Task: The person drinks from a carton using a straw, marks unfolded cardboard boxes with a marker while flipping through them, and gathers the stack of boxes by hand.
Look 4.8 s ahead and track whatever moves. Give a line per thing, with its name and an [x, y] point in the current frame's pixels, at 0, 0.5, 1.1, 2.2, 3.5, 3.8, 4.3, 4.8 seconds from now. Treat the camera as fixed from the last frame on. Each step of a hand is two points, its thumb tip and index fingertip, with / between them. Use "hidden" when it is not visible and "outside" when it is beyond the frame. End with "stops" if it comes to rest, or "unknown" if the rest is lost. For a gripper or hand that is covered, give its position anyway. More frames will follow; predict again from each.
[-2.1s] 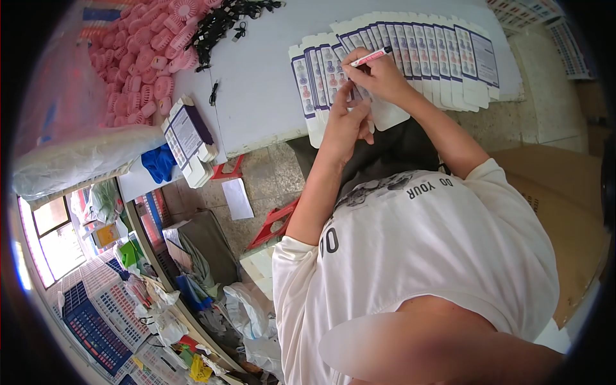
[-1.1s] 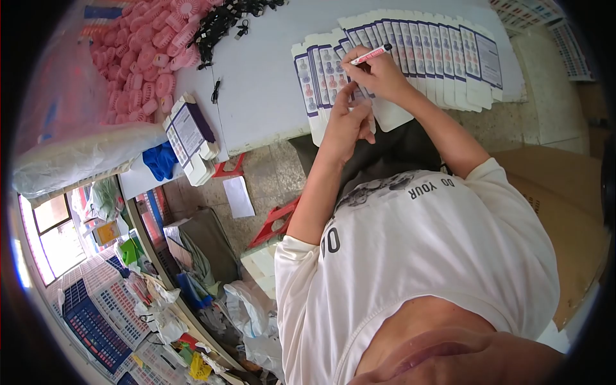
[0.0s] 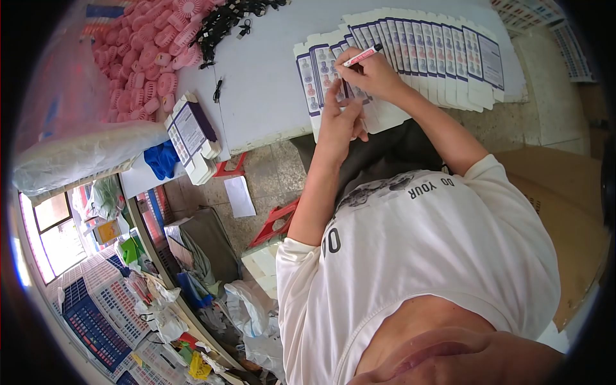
white marker with pink label: [362, 56] [362, 56] [363, 55] [365, 53] [379, 48] [384, 42] [375, 46] [385, 41]
left hand: [359, 98]/[342, 83] [342, 100]/[322, 87] [361, 99]/[348, 85] [354, 96]/[345, 83] [340, 92]/[338, 82] [348, 86]/[349, 76] [354, 93]/[349, 77] [348, 86]/[334, 79]
right hand: [340, 69]/[339, 66] [339, 71]/[338, 68] [340, 69]/[338, 65] [340, 67]/[339, 64] [352, 64]/[351, 63] [355, 56]/[352, 56] [352, 62]/[353, 61] [358, 57]/[357, 56]

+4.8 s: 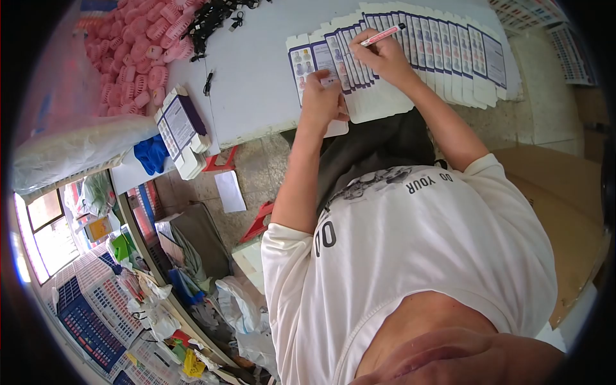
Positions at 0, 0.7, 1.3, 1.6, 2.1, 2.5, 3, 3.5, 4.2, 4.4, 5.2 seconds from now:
white marker with pink label: [382, 35] [370, 45] [371, 45] [380, 41] [367, 53] [366, 51] [336, 57] [330, 56] [329, 60] [332, 58] [329, 64]
fanned stack of flat white and purple boxes: [404, 56] [404, 56] [404, 57] [405, 58] [398, 62] [397, 63] [382, 64] stops
left hand: [343, 80]/[328, 72] [335, 83]/[332, 87] [335, 83]/[333, 84] [290, 86]/[285, 83] [306, 119]/[305, 132] [303, 126]/[308, 130] [285, 129]/[274, 130] [306, 118]/[294, 109] [310, 114]/[301, 107] [307, 113]/[305, 105] [310, 114]/[297, 103]
right hand: [354, 50]/[353, 49] [347, 60]/[347, 58] [347, 59]/[346, 57] [348, 54]/[349, 54] [337, 66]/[335, 63] [335, 64]/[333, 61] [311, 76]/[309, 72] [309, 75]/[308, 73] [311, 80]/[311, 78] [310, 78]/[310, 77] [311, 84]/[312, 82]

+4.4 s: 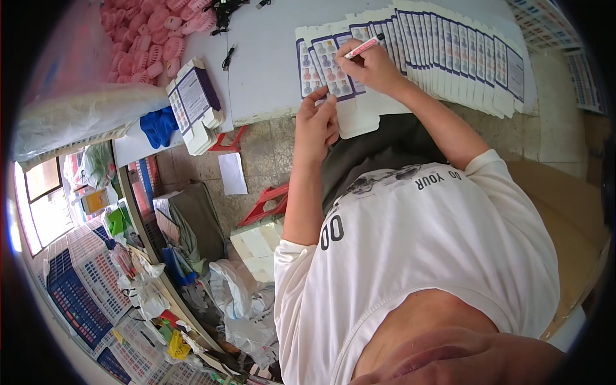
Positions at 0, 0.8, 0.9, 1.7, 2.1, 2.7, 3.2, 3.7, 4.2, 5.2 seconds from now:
white marker with pink label: [364, 46] [360, 52] [359, 52] [341, 48] [335, 48] [345, 41] [335, 51] [341, 46] [347, 42] [340, 51]
left hand: [333, 97]/[330, 90] [336, 99]/[322, 86] [337, 99]/[322, 87] [324, 95]/[297, 86] [323, 98]/[299, 89] [318, 90]/[316, 82] [320, 94]/[299, 86] [317, 93]/[301, 85] [300, 88]/[304, 78] [313, 94]/[301, 84]
right hand: [340, 63]/[340, 62] [339, 69]/[341, 67] [339, 69]/[340, 68] [321, 65]/[322, 61] [316, 65]/[317, 61] [319, 58]/[319, 55] [318, 66]/[318, 62] [318, 60]/[316, 56] [321, 54]/[318, 52] [320, 65]/[317, 60]

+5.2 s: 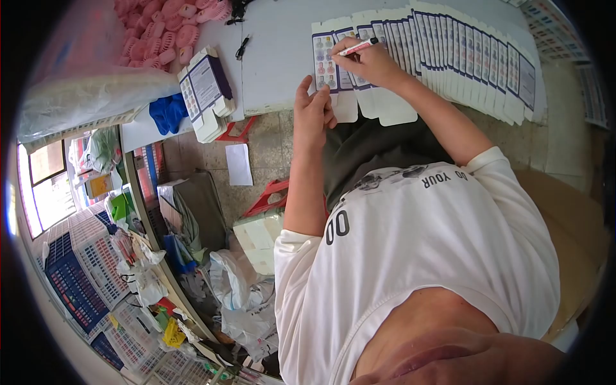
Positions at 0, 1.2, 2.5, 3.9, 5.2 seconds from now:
white marker with pink label: [357, 47] [360, 44] [353, 50] [378, 67] [312, 52]
left hand: [328, 87]/[316, 78] [343, 84]/[345, 75] [353, 107]/[334, 82] [327, 70]/[358, 68] [307, 69]/[298, 63]
right hand: [336, 59]/[334, 54] [337, 56]/[336, 52] [338, 63]/[337, 57] [359, 85]/[358, 87] [462, 0]/outside

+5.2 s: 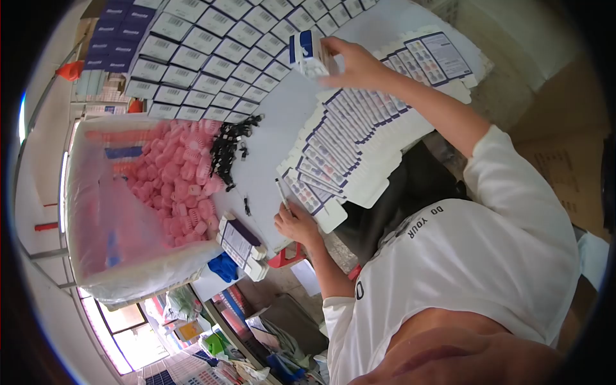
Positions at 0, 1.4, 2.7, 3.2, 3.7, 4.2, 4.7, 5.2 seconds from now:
blue and white drink carton with straw: [310, 54] [435, 231] [416, 245] [400, 263] [404, 263] [395, 259] [327, 151] [319, 212]
left hand: [290, 204]/[283, 203] [286, 202]/[279, 203] [392, 223]/[393, 212] [394, 265]/[372, 237] [409, 267]/[378, 241] [403, 266]/[369, 235] [353, 234]/[332, 218] [349, 249]/[298, 233]
right hand: [322, 84]/[317, 46] [440, 235]/[428, 191] [423, 247]/[398, 215] [406, 261]/[380, 235] [408, 261]/[385, 241] [409, 258]/[380, 232] [343, 176]/[328, 134] [345, 228]/[314, 200]

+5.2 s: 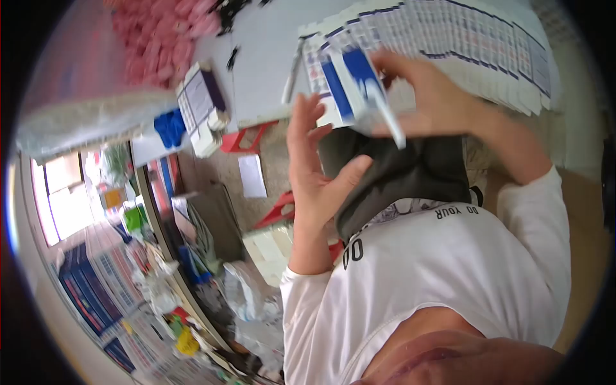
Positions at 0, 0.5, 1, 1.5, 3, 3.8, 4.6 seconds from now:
white marker with pink label: [293, 71] [293, 71] [293, 71] [293, 71] [293, 71] [395, 99] [438, 157]
blue and white drink carton with straw: [354, 87] [262, 184] [222, 150] hidden hidden hidden hidden
left hand: [369, 160]/[304, 99] [269, 187]/[250, 183] [230, 146]/[220, 150] [224, 126]/[217, 130] [305, 156]/[305, 151] [366, 118]/[371, 104] [420, 163]/[419, 153]
right hand: [379, 129]/[355, 68] [285, 125]/[254, 108] [275, 116]/[232, 96] [283, 115]/[236, 92] [270, 144]/[228, 116] [480, 132]/[490, 86] [460, 161]/[453, 157]

